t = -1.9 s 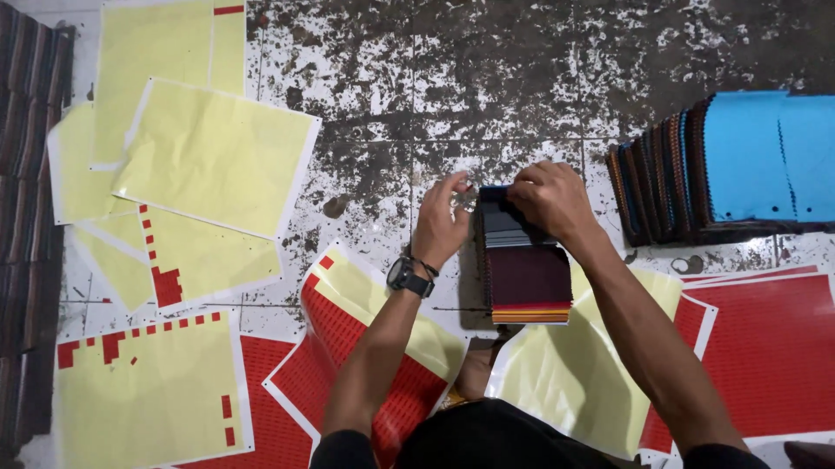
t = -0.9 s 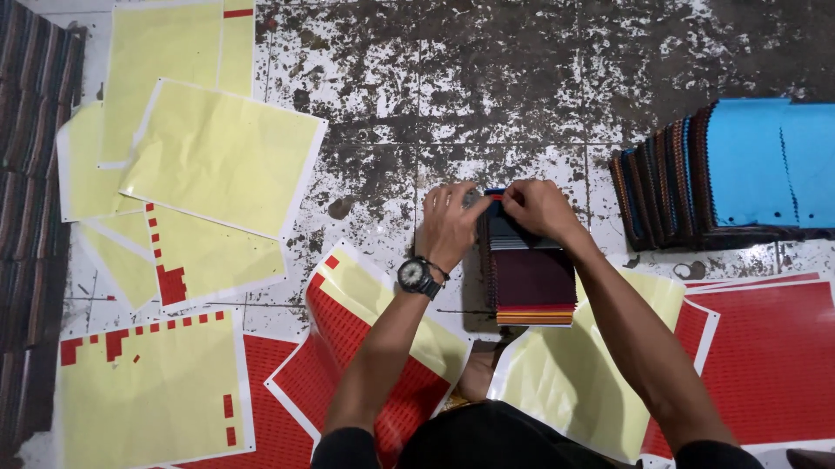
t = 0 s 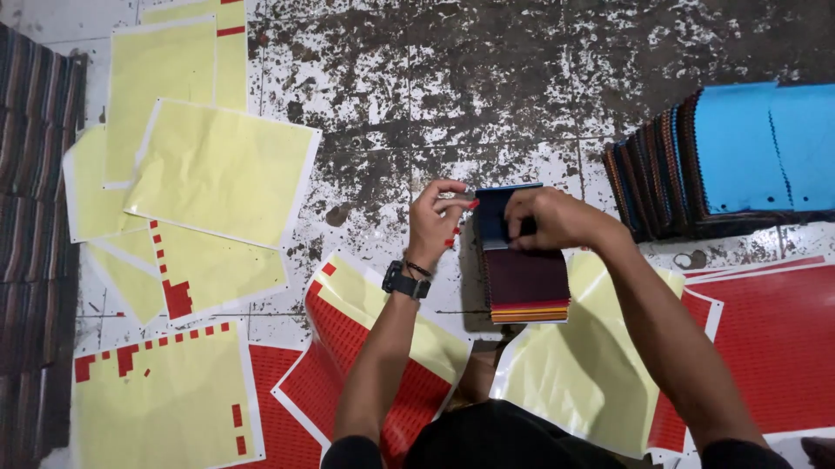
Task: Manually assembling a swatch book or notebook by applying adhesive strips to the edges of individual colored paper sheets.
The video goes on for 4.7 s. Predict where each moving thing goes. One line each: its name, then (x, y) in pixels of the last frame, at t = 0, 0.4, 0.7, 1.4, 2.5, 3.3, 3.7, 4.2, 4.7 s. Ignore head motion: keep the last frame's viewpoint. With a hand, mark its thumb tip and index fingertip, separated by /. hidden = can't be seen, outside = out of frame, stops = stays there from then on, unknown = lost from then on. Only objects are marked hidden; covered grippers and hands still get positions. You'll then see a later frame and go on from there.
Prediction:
small red sticker: (455, 231) (463, 236) hidden hidden (486, 214) hidden hidden hidden hidden
small red sticker: (449, 242) (455, 247) hidden hidden hidden hidden (443, 231) (462, 222) (453, 215)
left hand: (453, 206)/(463, 188) (467, 212)/(478, 191) (458, 207)/(468, 185) (465, 210)/(481, 201) (481, 179)/(478, 180) (463, 204)/(477, 198) (456, 198)/(463, 188) (475, 172)/(480, 170) (457, 165)/(470, 164)
right hand: (517, 246)/(515, 237) (499, 220)/(498, 219) (496, 211)/(495, 209) (498, 201)/(500, 185) (496, 221)/(495, 221) (490, 201)/(493, 197) (501, 190)/(508, 194) (500, 217)/(492, 212) (495, 211)/(493, 201)

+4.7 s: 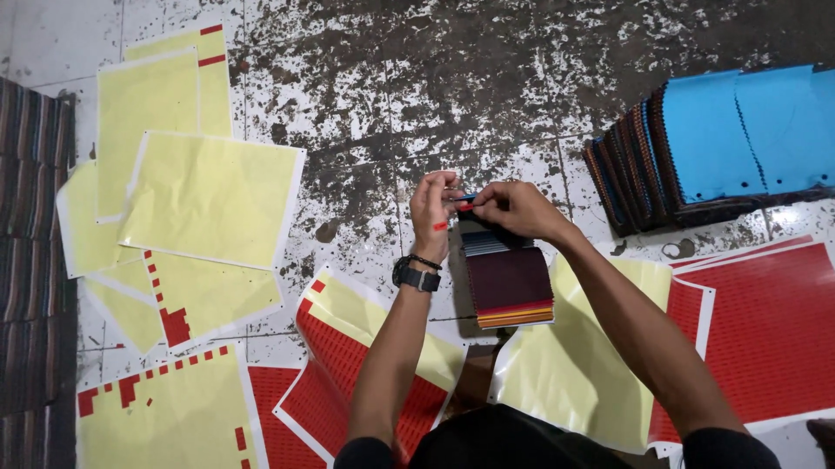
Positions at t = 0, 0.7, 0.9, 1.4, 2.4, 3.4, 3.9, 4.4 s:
small red sticker: (440, 225) (434, 245) (438, 263) (440, 265) (431, 259) (440, 268) stops
small red sticker: (465, 207) (470, 197) (471, 187) hidden hidden hidden hidden hidden
left hand: (440, 176)/(453, 174) (448, 209)/(450, 200) (461, 230)/(455, 209) (466, 236)/(457, 212) (441, 216)/(461, 215) (465, 237)/(467, 226) stops
right hand: (481, 219)/(478, 209) (484, 227)/(480, 201) (487, 213)/(481, 191) (489, 229)/(484, 201) (489, 214)/(485, 194) (495, 201)/(488, 178) (492, 213)/(480, 192) (486, 205)/(477, 187)

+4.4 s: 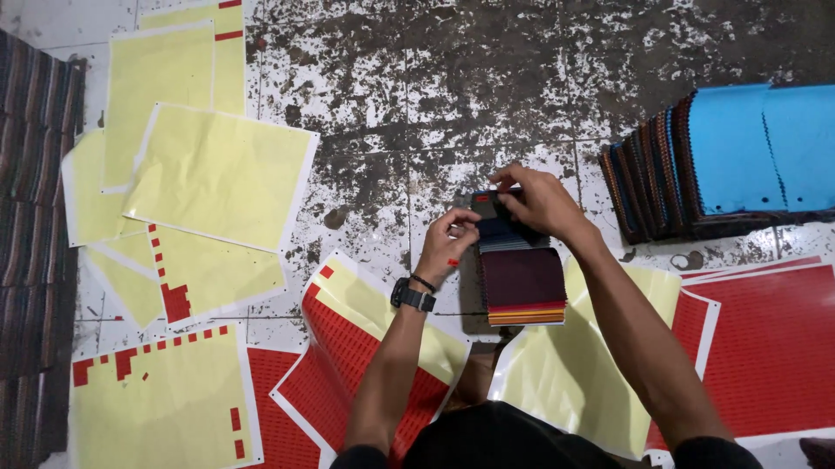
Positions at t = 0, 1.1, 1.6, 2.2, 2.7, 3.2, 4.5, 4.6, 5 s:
small red sticker: hidden hidden hidden (497, 173) (478, 202) stops
left hand: (479, 234)/(478, 220) (475, 217)/(473, 223) (481, 222)/(480, 212) (482, 218)/(474, 201) (480, 221)/(473, 221) (476, 217)/(469, 211) (477, 219)/(477, 215) (477, 221)/(478, 217) (478, 222)/(481, 222)
right hand: (504, 202)/(496, 183) (506, 213)/(496, 190) (498, 220)/(496, 192) (496, 201)/(505, 177) (486, 209)/(485, 206) (489, 202)/(491, 204) (506, 220)/(507, 219) (497, 214)/(503, 217) (497, 218)/(506, 217)

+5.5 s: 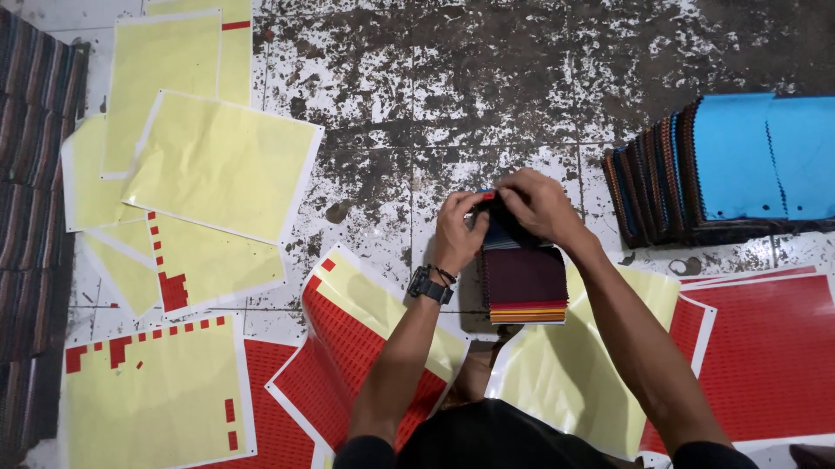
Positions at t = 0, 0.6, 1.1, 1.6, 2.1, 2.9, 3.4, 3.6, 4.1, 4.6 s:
small red sticker: hidden hidden hidden hidden hidden hidden (464, 231) (482, 220) (492, 213) (487, 200)
left hand: (482, 212)/(485, 196) (482, 214)/(486, 196) (486, 218)/(475, 197) (482, 217)/(491, 220) (471, 215)/(475, 206) (475, 216)/(482, 203) (470, 185)/(475, 180) (486, 173)/(493, 173) (477, 166)/(480, 164) (454, 198)/(458, 192)
right hand: (503, 194)/(498, 189) (496, 196)/(499, 192) (511, 202)/(509, 182) (491, 205)/(494, 205) (495, 198)/(495, 200) (505, 197)/(504, 185) (515, 236)/(516, 223) (504, 222)/(498, 217) (503, 221)/(503, 221) (495, 204)/(499, 206)

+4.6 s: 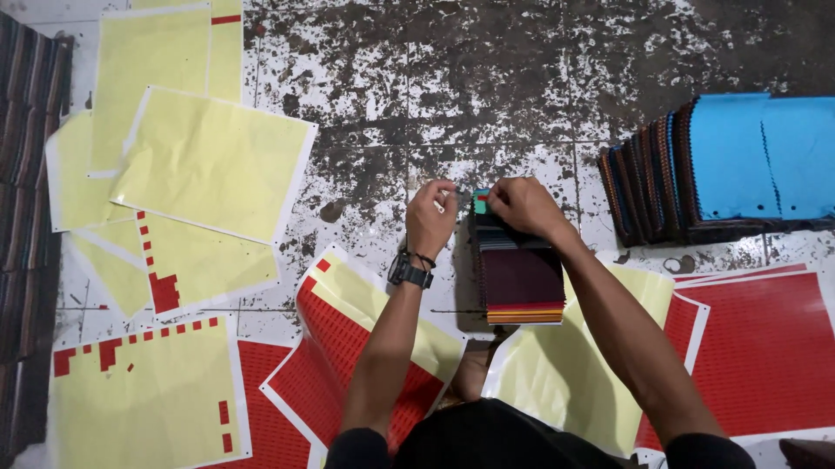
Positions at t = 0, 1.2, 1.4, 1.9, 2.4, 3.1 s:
left hand: (450, 196)/(454, 190) (477, 200)/(489, 192) (480, 210)/(494, 209) (481, 218)/(489, 206) (478, 241)/(485, 196) (486, 194)/(483, 189)
right hand: (491, 202)/(494, 204) (524, 224)/(522, 216) (524, 241)/(520, 221) (520, 244)/(494, 200) (520, 227)/(494, 186) (505, 198)/(501, 177)

